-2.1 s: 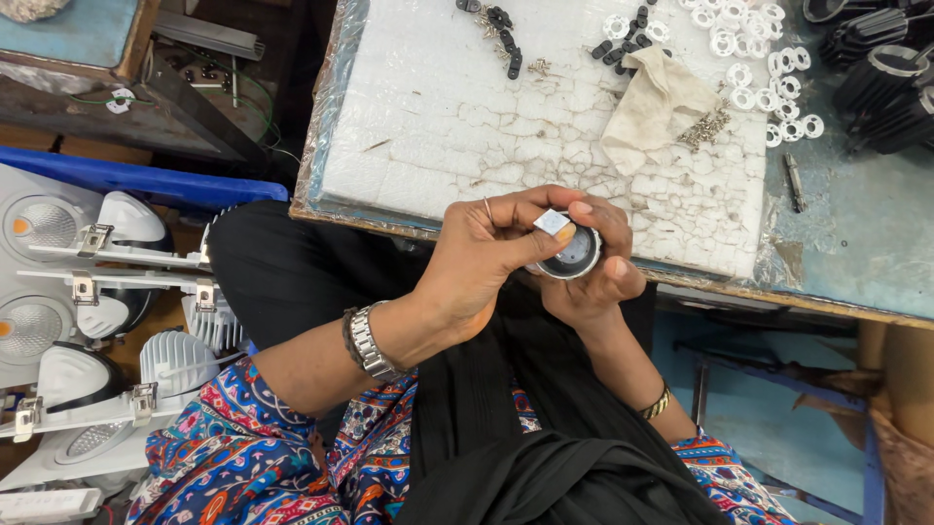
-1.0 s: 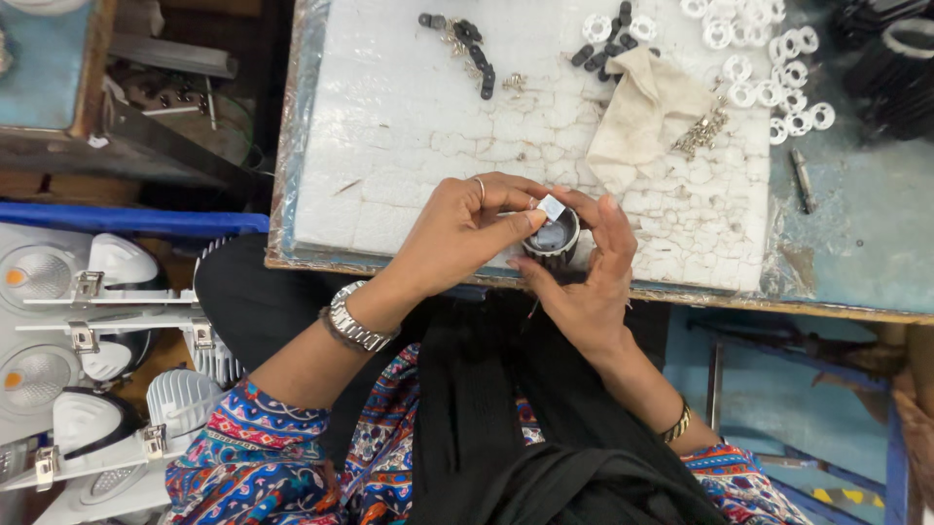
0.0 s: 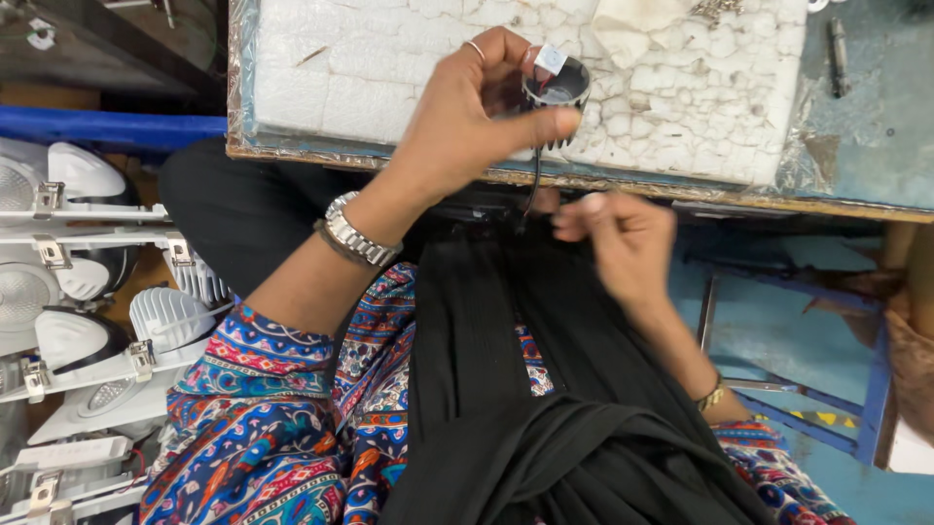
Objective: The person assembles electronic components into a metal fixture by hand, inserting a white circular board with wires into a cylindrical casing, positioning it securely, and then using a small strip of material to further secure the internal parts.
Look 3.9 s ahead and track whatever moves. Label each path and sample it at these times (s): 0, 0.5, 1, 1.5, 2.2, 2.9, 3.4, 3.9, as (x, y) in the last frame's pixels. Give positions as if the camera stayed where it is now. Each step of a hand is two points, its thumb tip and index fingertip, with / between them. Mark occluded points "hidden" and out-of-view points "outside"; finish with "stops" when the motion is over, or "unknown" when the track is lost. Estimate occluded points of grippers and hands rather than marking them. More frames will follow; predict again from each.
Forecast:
black finned cylindrical casing: (555, 96) (536, 125) (498, 180) (507, 194) (547, 231) (544, 217) (554, 132) (549, 93)
square LED chip with wires: (550, 60) (499, 87) hidden hidden (540, 239) (546, 222) (567, 136) (570, 89)
left hand: (565, 125)/(541, 80) (540, 157)/(507, 59) (484, 147)/(516, 139) (500, 169)/(522, 163) (607, 280)/(579, 189) (598, 255)/(573, 183) (579, 165)/(573, 70) (569, 123)/(561, 80)
right hand: (588, 196)/(571, 205) (561, 214)/(546, 196) (567, 223)/(586, 212) (554, 233)/(570, 234) (561, 238)/(579, 195) (564, 226)/(564, 195) (643, 154)/(658, 115) (599, 127)/(616, 55)

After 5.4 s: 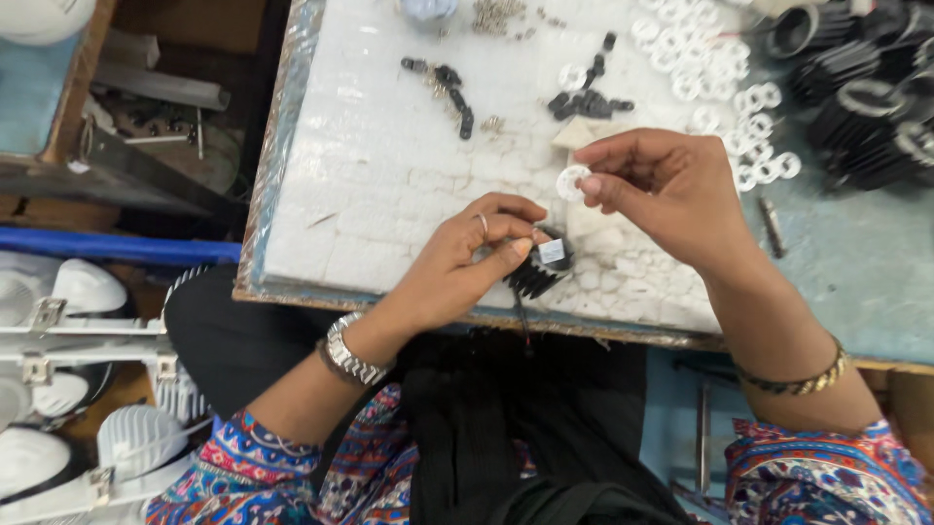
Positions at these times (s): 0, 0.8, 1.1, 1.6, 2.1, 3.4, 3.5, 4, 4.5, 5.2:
black finned cylindrical casing: (540, 262) (544, 262) (547, 265) (546, 265) (547, 264) (531, 273) (528, 272) (523, 278) stops
square LED chip with wires: (552, 252) (549, 246) (548, 249) (551, 253) (550, 248) (541, 250) (539, 248) (534, 243) (525, 233) (526, 250)
white plastic holder ring: (574, 182) (554, 209) (559, 213) (561, 216) (555, 236) (541, 247) (539, 245) (534, 240) (523, 229) (520, 247)
left hand: (525, 250)/(543, 247) (531, 244)/(526, 245) (529, 248)/(529, 249) (533, 256)/(534, 248) (530, 251)/(527, 244) (525, 245)/(526, 248) (522, 245)/(522, 252) (514, 241)/(523, 255) (501, 237)/(513, 251) (509, 256)/(508, 268)
right hand: (590, 181)/(585, 159) (565, 209)/(563, 206) (572, 213)/(566, 212) (572, 220)/(554, 194) (563, 223)/(551, 155) (543, 285)/(541, 207) (543, 279)/(540, 202) (549, 258)/(531, 170) (547, 248)/(533, 145) (550, 257)/(542, 159)

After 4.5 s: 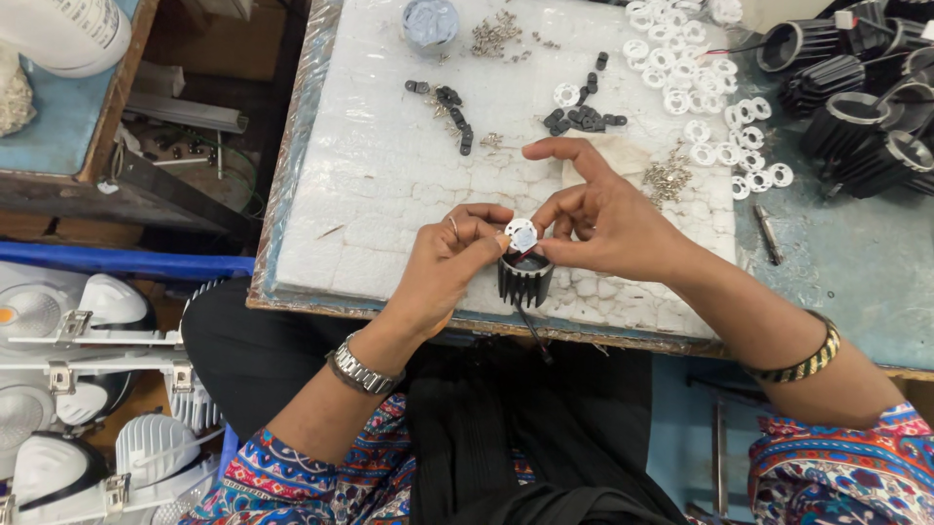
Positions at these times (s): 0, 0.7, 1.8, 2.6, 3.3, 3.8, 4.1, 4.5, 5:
square LED chip with wires: (522, 236) (524, 253) (522, 263) (513, 263) (522, 267) (521, 270) (520, 265) stops
white plastic holder ring: (521, 233) (518, 250) (522, 259) (512, 260) (522, 264) (521, 267) (519, 263) stops
left hand: (500, 240)/(512, 254) (508, 258)/(508, 270) (520, 248)/(500, 256) (511, 246)/(536, 230) (510, 275)/(513, 275) (508, 271)/(503, 275) (505, 269)/(490, 277) (504, 272)/(500, 276) (500, 264)/(500, 273)
right hand: (543, 250)/(528, 155) (547, 259)/(537, 168) (544, 266)/(553, 184) (539, 262)/(528, 177) (547, 265)/(531, 186) (539, 261)/(527, 186) (539, 256)/(524, 179) (531, 255)/(505, 176) (528, 256)/(491, 177)

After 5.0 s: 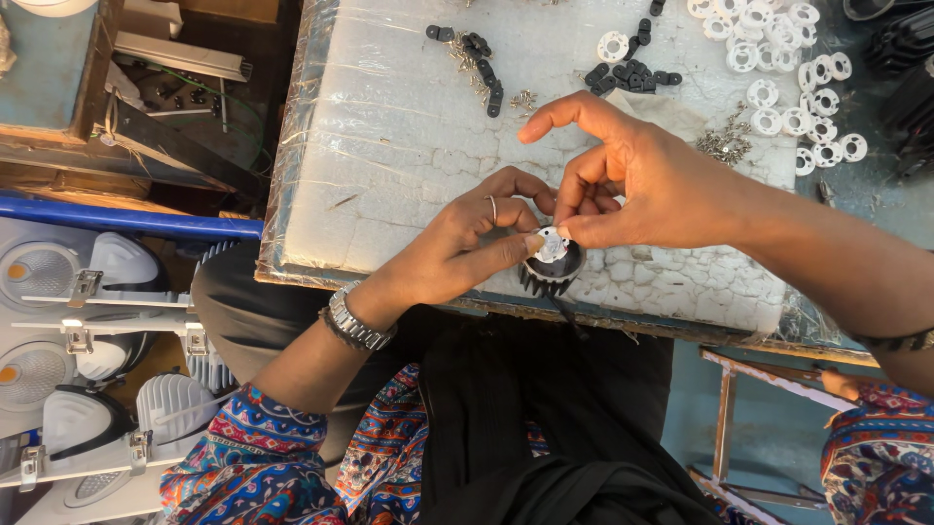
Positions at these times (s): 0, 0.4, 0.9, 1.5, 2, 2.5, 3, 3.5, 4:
black finned cylindrical casing: (552, 264) (552, 264) (552, 264) (555, 273) (566, 280) (542, 283) (552, 282) (554, 270) (548, 274)
square LED chip with wires: (550, 246) (541, 227) (545, 234) (556, 257) (566, 267) (569, 268) (572, 269) (570, 271) (552, 266)
white plastic holder ring: (550, 244) (541, 227) (547, 231) (556, 255) (566, 264) (558, 267) (572, 269) (570, 271) (552, 264)
left hand: (534, 247)/(533, 256) (521, 224)/(529, 232) (529, 234)/(524, 244) (524, 276)/(525, 259) (534, 277)/(538, 256) (530, 280)/(540, 264) (549, 289)/(540, 259) (559, 300)/(538, 271) (551, 310)/(543, 267)
right hand: (568, 237)/(527, 141) (573, 245)/(548, 142) (565, 242)/(550, 164) (585, 259)/(564, 221) (594, 266)/(574, 243) (582, 270)/(562, 265) (610, 269)/(584, 271) (600, 288)/(588, 276) (577, 319)/(559, 274)

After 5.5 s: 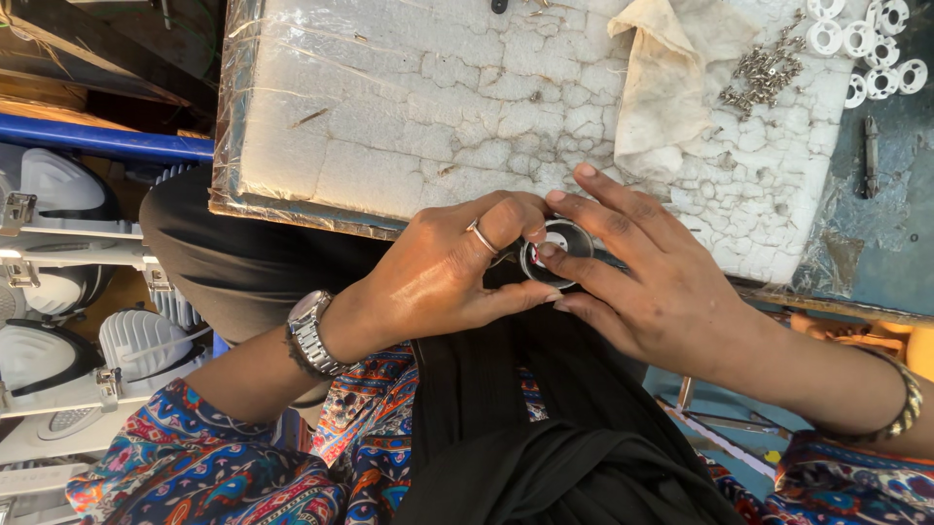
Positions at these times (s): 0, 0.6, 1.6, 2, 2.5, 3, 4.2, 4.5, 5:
black finned cylindrical casing: (553, 254) (547, 263) (550, 256) (551, 248) (547, 245) (550, 256) (557, 257) (571, 243) (567, 237)
left hand: (549, 294)/(530, 229) (536, 305)/(533, 217) (525, 306)/(530, 263) (537, 300)/(534, 257) (534, 302)/(526, 256) (532, 297)/(538, 265) (542, 296)/(586, 220) (555, 289)/(569, 243) (527, 268)/(526, 244)
right hand: (557, 306)/(545, 253) (574, 289)/(539, 258) (601, 260)/(556, 255) (601, 222)/(555, 248) (602, 219)/(552, 234) (599, 245)/(564, 244) (633, 249)/(545, 245) (625, 239)/(560, 242) (599, 213)/(565, 228)

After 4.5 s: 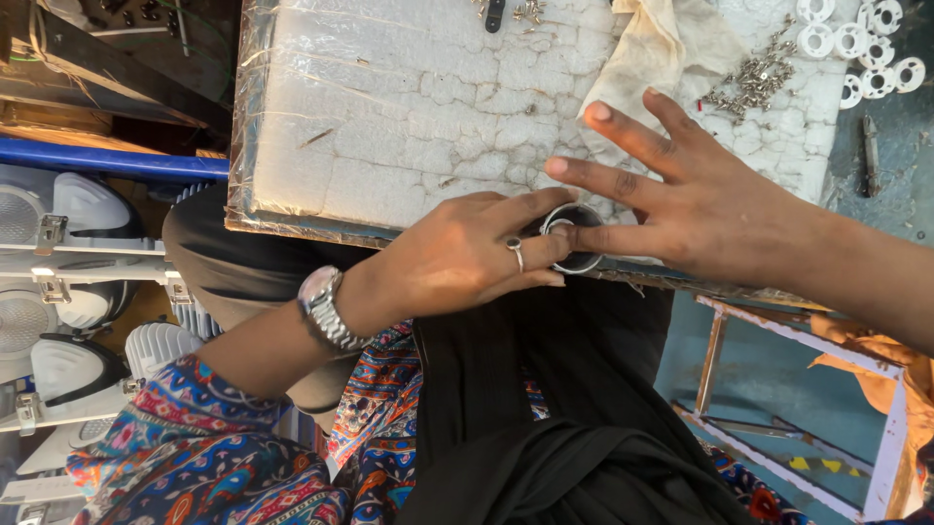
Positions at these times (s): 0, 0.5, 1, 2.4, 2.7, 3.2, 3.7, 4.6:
black finned cylindrical casing: (569, 239) (564, 234) (556, 243) (587, 127) (567, 84) (568, 154) (572, 163) (576, 164)
square LED chip with wires: hidden hidden hidden (587, 132) (569, 84) (564, 148) (565, 158) (564, 161)
white plastic holder ring: (560, 230) hidden hidden (587, 127) (568, 82) (564, 147) (565, 157) (566, 161)
left hand: (555, 285)/(566, 240) (526, 266)/(523, 242) (536, 271)/(545, 254) (604, 194)/(587, 146) (588, 132)/(577, 93) (553, 189)/(573, 147) (560, 189)/(551, 162) (561, 201)/(585, 106)
right hand: (629, 233)/(561, 238) (600, 208)/(566, 224) (602, 239)/(554, 234) (754, 189)/(763, 183) (752, 197)/(730, 206) (703, 180)/(709, 171) (623, 165)/(625, 142) (585, 223)/(587, 159)

